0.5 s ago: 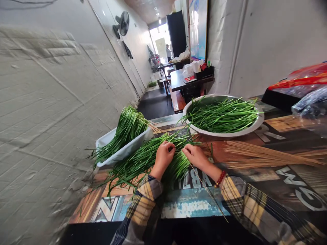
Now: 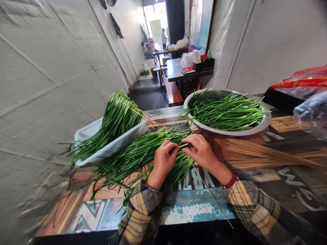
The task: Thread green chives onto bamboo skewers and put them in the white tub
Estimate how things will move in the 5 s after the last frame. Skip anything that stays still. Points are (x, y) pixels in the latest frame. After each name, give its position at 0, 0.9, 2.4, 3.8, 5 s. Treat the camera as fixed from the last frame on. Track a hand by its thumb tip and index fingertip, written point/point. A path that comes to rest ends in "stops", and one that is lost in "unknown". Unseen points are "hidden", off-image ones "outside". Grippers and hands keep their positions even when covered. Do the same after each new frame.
single green chive stalk: (166, 152) (165, 152) hidden (156, 152) (165, 154)
left hand: (178, 148)/(179, 150) (176, 148)/(178, 151) (170, 148)/(172, 150) (168, 143)/(171, 147) (174, 148)/(177, 149)
right hand: (184, 148)/(182, 143) (195, 137)/(191, 141) (122, 158)/(132, 163) (189, 152)/(188, 147) (182, 149)/(179, 148)

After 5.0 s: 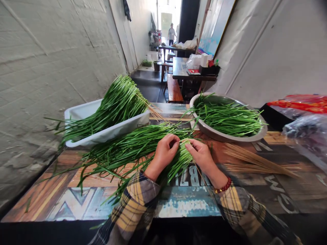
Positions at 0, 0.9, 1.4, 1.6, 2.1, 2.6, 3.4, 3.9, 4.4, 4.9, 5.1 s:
left hand: (177, 143)/(180, 144) (179, 142)/(183, 145) (179, 142)/(182, 144) (179, 142)/(182, 144) (179, 143)/(183, 145) (179, 143)/(182, 144) (180, 143)/(183, 145) (180, 144)/(184, 146) (180, 144)/(183, 145) (183, 144)/(185, 149) (184, 145)/(186, 151)

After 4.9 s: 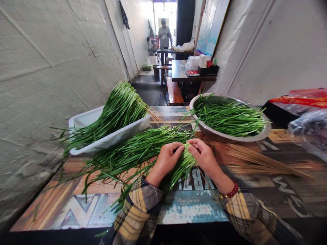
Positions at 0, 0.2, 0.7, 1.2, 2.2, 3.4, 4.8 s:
bamboo skewer threaded with green chives: (185, 161) (186, 162) (188, 162) (186, 165) (186, 166) (183, 160) (196, 242)
right hand: (188, 147)/(187, 145) (188, 146)/(187, 149) (192, 143)/(186, 147) (188, 147)/(186, 149) (188, 145)/(186, 147) (187, 155)/(190, 160) (233, 202)/(223, 196)

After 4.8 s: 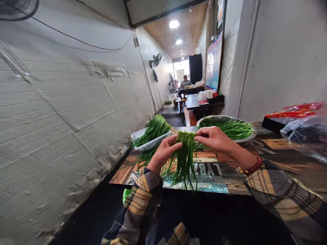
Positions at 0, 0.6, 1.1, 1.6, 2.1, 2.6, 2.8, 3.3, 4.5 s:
bamboo skewer threaded with green chives: (186, 148) (178, 153) (178, 155) (170, 152) (156, 150) (128, 120) (124, 119) (156, 128) (158, 124)
left hand: (184, 145)/(188, 136) (172, 142)/(178, 144) (173, 144)/(179, 144) (171, 148)/(173, 143) (153, 171)/(158, 165) (164, 168)/(165, 167) (161, 165)/(165, 165) (162, 168)/(166, 169) (167, 160)/(166, 161)
right hand: (195, 139)/(196, 142) (184, 142)/(187, 146) (183, 144)/(188, 148) (188, 143)/(183, 143) (175, 140)/(172, 143) (136, 119)/(138, 121) (132, 117)/(134, 119) (162, 123)/(162, 125) (199, 167)/(196, 169)

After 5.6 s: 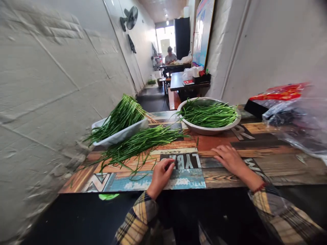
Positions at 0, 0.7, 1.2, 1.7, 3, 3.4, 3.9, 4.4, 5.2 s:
thin bamboo skewer: hidden hidden hidden hidden (188, 167) (190, 164) (186, 162) (181, 168) (186, 152)
left hand: (174, 164)/(176, 162) (190, 154)/(191, 157) (180, 158)/(181, 161) (149, 166)/(150, 169) (177, 202)/(178, 181) (127, 164)/(130, 156) (124, 179)/(131, 171) (132, 161)/(135, 159) (164, 144)/(165, 144)
right hand: (216, 156)/(212, 150) (210, 160)/(206, 152) (211, 162)/(207, 153) (219, 152)/(216, 146) (178, 159)/(177, 159) (178, 158)/(177, 158) (177, 155)/(174, 156) (175, 148)/(174, 146) (175, 139)/(171, 133)

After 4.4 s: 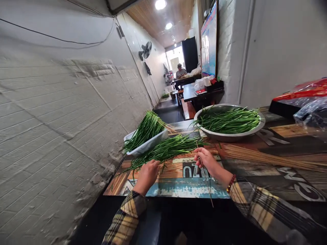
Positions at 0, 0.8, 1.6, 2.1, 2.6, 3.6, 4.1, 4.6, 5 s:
thin bamboo skewer: (205, 174) (208, 158) (200, 156) (199, 156) (200, 157) stops
left hand: (159, 166)/(161, 165) (184, 151)/(185, 151) (186, 146)/(188, 146) (185, 146)/(186, 148) (185, 146)/(186, 148) stops
right hand: (196, 154)/(195, 152) (195, 145)/(191, 140) (192, 149)/(188, 145) (193, 150)/(187, 147) (193, 152)/(188, 148) stops

